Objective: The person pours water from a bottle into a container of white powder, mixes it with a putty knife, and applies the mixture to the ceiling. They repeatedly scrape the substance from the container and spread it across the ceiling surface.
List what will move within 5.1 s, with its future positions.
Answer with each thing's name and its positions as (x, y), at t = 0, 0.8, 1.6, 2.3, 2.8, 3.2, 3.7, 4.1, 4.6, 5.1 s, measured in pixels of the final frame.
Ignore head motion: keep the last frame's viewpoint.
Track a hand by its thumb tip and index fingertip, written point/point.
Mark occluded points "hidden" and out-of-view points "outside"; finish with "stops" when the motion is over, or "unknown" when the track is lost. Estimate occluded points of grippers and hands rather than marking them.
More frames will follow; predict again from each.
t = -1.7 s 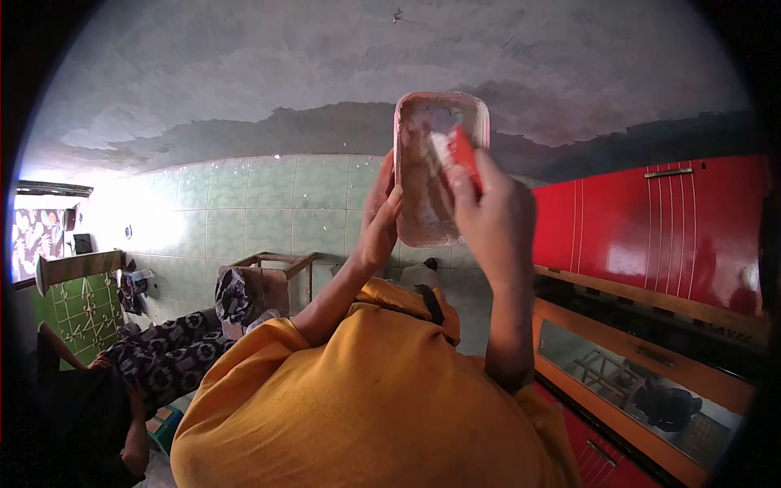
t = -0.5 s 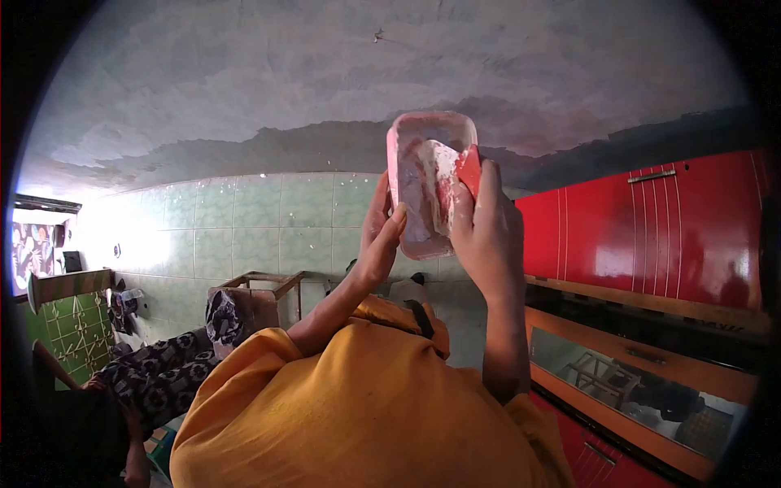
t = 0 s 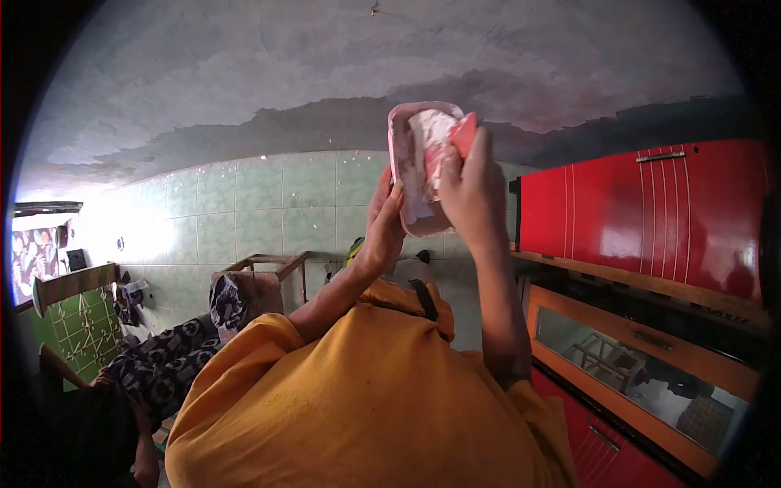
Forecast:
pink rectangular plastic container: (427, 168) (430, 163) (419, 160) (424, 152) (417, 155) (420, 150) (429, 157) (441, 174) (451, 203) (395, 226)
red plastic putty knife: (444, 148) (436, 159) (442, 149) (444, 141) (439, 143) (441, 142) (503, 167) (520, 173) (486, 183) (444, 124)
left hand: (396, 189)/(406, 160) (400, 185)/(400, 152) (391, 178)/(389, 149) (396, 175)/(393, 144) (393, 175)/(385, 148) (399, 169)/(388, 143) (393, 169)/(389, 142) (410, 182)/(405, 156) (435, 209)/(425, 199) (382, 228)/(378, 222)
right hand: (448, 149)/(463, 141) (437, 165)/(451, 148) (438, 159)/(454, 139) (442, 154)/(458, 137) (444, 154)/(456, 133) (443, 148)/(457, 131) (520, 158)/(518, 153) (534, 170)/(530, 163) (495, 180)/(492, 177) (444, 138)/(448, 128)

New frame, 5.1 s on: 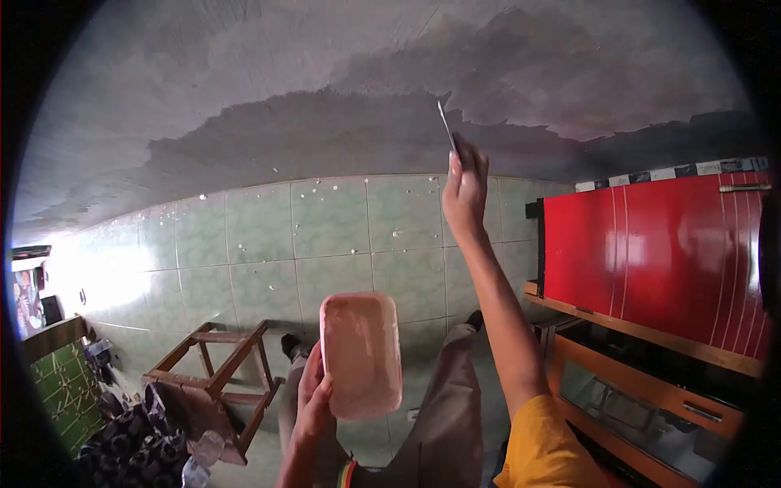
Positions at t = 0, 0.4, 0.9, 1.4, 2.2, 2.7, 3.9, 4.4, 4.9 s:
pink rectangular plastic container: (361, 355) (329, 344) (324, 363) (338, 355) (350, 348) (368, 353) (383, 397) hidden hidden
red plastic putty knife: (449, 132) (417, 142) (408, 141) (436, 151) (506, 136) (489, 138) (478, 340) hidden (698, 429)
left hand: (331, 375)/(331, 338) (296, 364)/(300, 338) (290, 387)/(295, 363) (307, 379)/(309, 354) (318, 372)/(318, 349) (339, 378)/(338, 354) (334, 456)/(322, 358) unknown
right hand: (451, 160)/(458, 139) (418, 158)/(415, 138) (420, 152)/(412, 131) (441, 164)/(439, 144) (503, 155)/(510, 134) (489, 154)/(494, 134) (495, 321)/(481, 303) unknown

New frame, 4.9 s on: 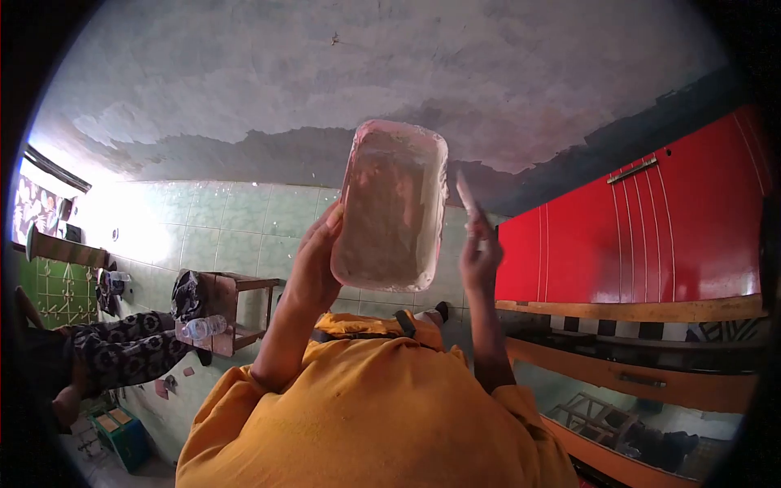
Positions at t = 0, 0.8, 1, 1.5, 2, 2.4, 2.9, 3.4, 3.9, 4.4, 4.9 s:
pink rectangular plastic container: (390, 206) (369, 211) (358, 227) (341, 252) (337, 242) (345, 251) (333, 262) (300, 262) (295, 279) stops
red plastic putty knife: (467, 203) (458, 210) (427, 238) (385, 271) (390, 231) (417, 208) (393, 142) (386, 133) (387, 153) (384, 142) (373, 143)
left hand: (335, 216)/(366, 192) (356, 175)/(363, 175) (349, 192)/(358, 195) (337, 222)/(343, 232) (313, 235)/(326, 237) (325, 246)/(330, 240) (313, 257)/(320, 257) (281, 260)/(286, 257) (271, 279)/(272, 275) stops
right hand: (474, 223)/(474, 207) (465, 200)/(468, 186) (434, 224)/(434, 212) (388, 258)/(382, 256) (400, 226)/(394, 221) (424, 210)/(424, 205) (390, 154)/(389, 140) (388, 145)/(385, 132) (386, 162)/(385, 148) (383, 154)/(380, 144) (375, 156)/(373, 143)

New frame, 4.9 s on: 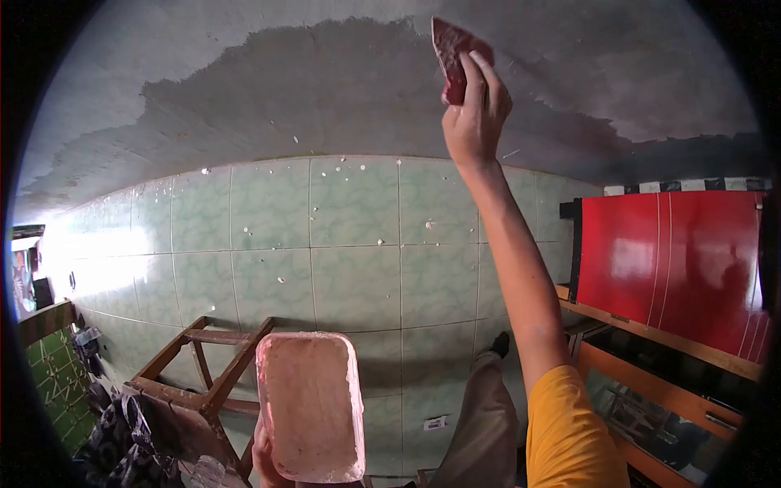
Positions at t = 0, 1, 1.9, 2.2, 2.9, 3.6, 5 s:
pink rectangular plastic container: (310, 407) (278, 422) hidden hidden hidden hidden (131, 477)
red plastic putty knife: (458, 57) (427, 131) hidden hidden hidden hidden outside
clear plastic water bottle: (204, 473) (204, 473) (204, 473) (204, 473) (204, 473) (204, 473) outside
left hand: (259, 429)/(267, 405) (232, 442)/(241, 401) unknown
right hand: (460, 92)/(463, 58) (424, 138)/(428, 122) unknown

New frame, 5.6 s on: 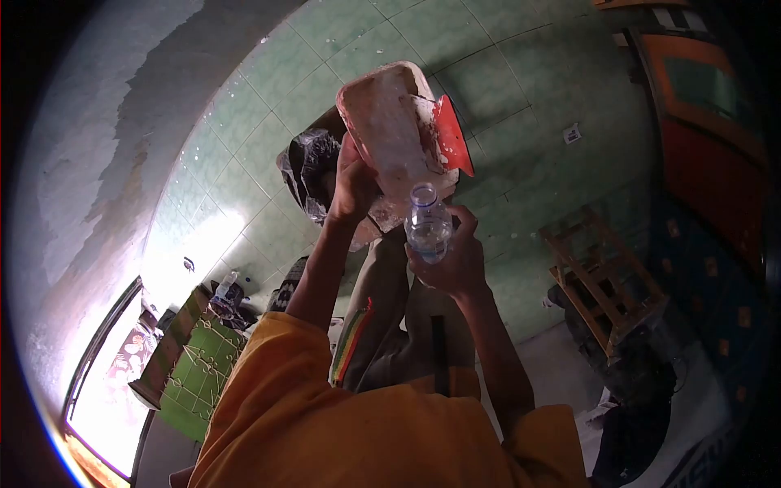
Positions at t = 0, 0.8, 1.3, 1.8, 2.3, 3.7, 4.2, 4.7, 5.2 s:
pink rectangular plastic container: (397, 134) (401, 138) (402, 137) (402, 140) (378, 122) (645, 120) hidden hidden hidden
red plastic putty knife: (443, 134) (448, 138) (450, 139) (451, 139) (425, 110) (728, 160) hidden hidden hidden
clear plastic water bottle: (428, 228) (442, 235) (440, 238) (442, 239) (449, 228) hidden (425, 196) (425, 196) hidden
left hand: (370, 165)/(373, 121) (380, 165)/(379, 127) (382, 163)/(383, 126) (382, 168)/(385, 127) (355, 153)/(359, 116) (622, 229)/(575, 59) (746, 164)/(704, 59) unknown
right hand: (413, 248)/(452, 206) (423, 247)/(462, 203) (422, 248)/(461, 205) (425, 248)/(463, 208) (426, 242)/(465, 201) (730, 172)/(739, 132) unknown

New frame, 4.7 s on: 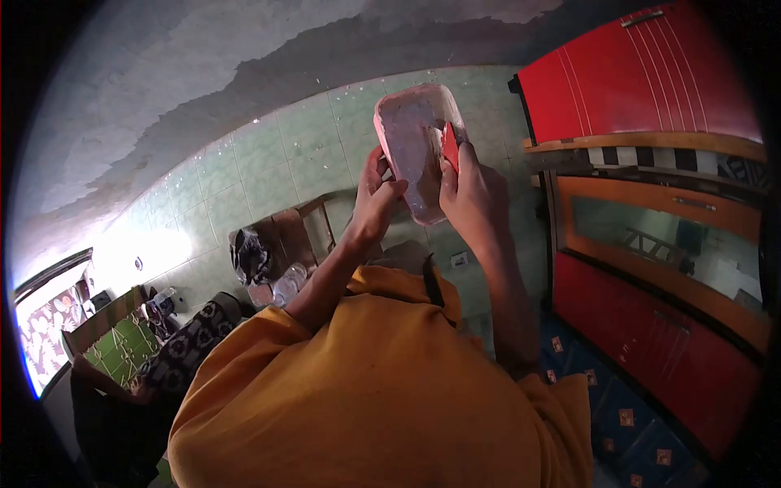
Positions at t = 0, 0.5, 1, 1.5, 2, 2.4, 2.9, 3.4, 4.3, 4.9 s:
pink rectangular plastic container: (420, 151) (424, 73) (437, 3) outside outside outside outside outside outside outside
red plastic putty knife: (444, 149) (441, 64) outside outside outside outside outside outside outside outside
left hand: (402, 182)/(394, 142) (408, 89)/(403, 68) outside/(416, 4) outside outside outside outside outside outside outside
right hand: (445, 163)/(456, 158) (438, 72)/(450, 71) (455, 3)/outside outside outside outside outside outside outside outside

